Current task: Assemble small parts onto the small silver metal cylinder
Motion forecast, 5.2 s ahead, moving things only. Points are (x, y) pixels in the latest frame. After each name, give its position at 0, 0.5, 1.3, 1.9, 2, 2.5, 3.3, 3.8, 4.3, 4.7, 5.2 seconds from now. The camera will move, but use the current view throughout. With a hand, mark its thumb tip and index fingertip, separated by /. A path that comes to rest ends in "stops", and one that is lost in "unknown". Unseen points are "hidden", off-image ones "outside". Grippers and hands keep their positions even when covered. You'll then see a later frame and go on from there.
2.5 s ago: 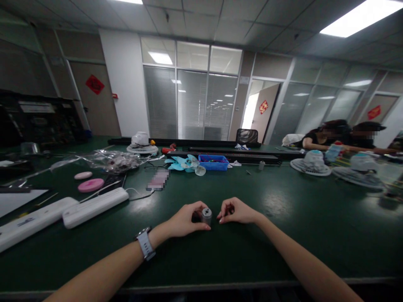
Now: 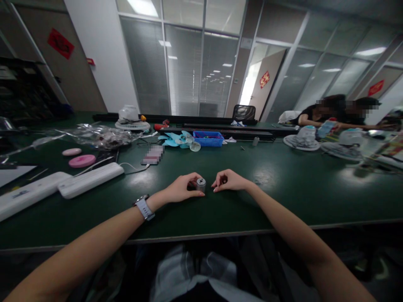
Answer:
right hand: (217, 193)/(218, 186) (203, 180)/(212, 180) (202, 183)/(211, 180) (219, 192)/(224, 185) (220, 194)/(224, 186) (213, 187)/(210, 184) (202, 181)/(202, 181) (202, 180)/(201, 180) (202, 180)/(199, 179) (214, 183)/(210, 182) (213, 190)/(211, 186)

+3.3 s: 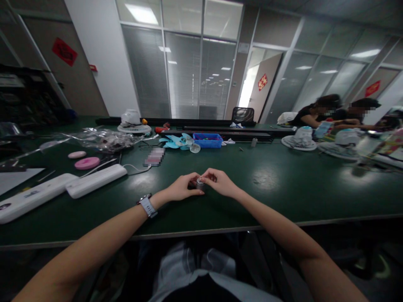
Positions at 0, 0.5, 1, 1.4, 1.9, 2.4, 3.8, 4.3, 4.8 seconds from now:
right hand: (202, 180)/(202, 180) (202, 180)/(201, 179) (201, 179)/(199, 179) (213, 182)/(210, 181) (213, 189)/(210, 185) (201, 182)/(196, 178) (203, 181)/(200, 172) (209, 181)/(213, 177) (212, 192)/(213, 186)

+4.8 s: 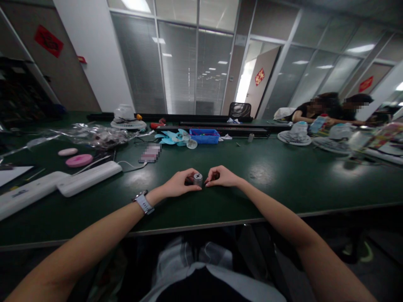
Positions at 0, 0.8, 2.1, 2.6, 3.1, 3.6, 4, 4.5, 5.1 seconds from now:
right hand: (208, 188)/(209, 181) (197, 176)/(204, 176) (202, 169)/(203, 163) (203, 168)/(206, 160) (212, 186)/(205, 175) (205, 172)/(205, 164) (199, 173)/(201, 168) (197, 177)/(199, 171) (197, 178)/(197, 168)

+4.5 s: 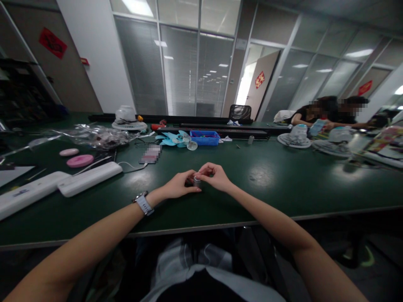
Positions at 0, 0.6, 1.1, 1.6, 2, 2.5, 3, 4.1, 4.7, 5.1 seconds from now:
small silver metal cylinder: (197, 182) (197, 182) (198, 182) (197, 182) (198, 181) (198, 181) (197, 181) (200, 178) (203, 175) (199, 179)
left hand: (201, 191)/(200, 180) (200, 191)/(201, 180) (201, 191)/(201, 180) (201, 191)/(200, 180) (201, 191)/(201, 180) (201, 191)/(201, 180) (201, 191)/(199, 181) (196, 171)/(197, 170) (194, 182)/(192, 181) (198, 174)/(199, 173)
right hand: (197, 178)/(199, 173) (197, 179)/(198, 170) (197, 178)/(200, 173) (198, 176)/(202, 171) (213, 188)/(213, 181) (207, 172)/(214, 170) (198, 180)/(203, 175) (198, 188)/(198, 170) (202, 185)/(203, 172) (198, 188)/(199, 177)

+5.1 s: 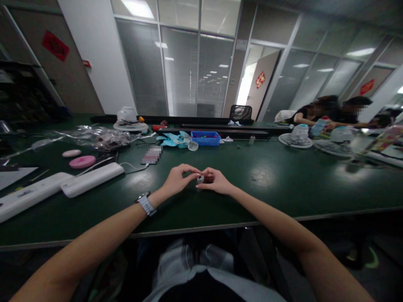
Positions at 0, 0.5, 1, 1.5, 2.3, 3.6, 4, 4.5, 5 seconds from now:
left hand: (199, 175)/(200, 174) (200, 176)/(203, 175) (199, 175)/(204, 176) (194, 171)/(196, 171) (193, 174)/(194, 174) (191, 162)/(191, 176) (202, 177)/(199, 170) (193, 179)/(189, 174) (187, 185)/(188, 176)

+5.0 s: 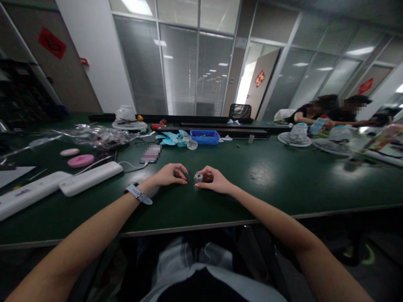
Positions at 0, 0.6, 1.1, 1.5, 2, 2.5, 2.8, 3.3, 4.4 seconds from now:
left hand: (187, 184)/(187, 175) (201, 175)/(190, 173) (193, 162)/(188, 164) (202, 178)/(197, 167) (185, 182)/(183, 175) (189, 177)/(186, 167) (203, 174)/(200, 165) stops

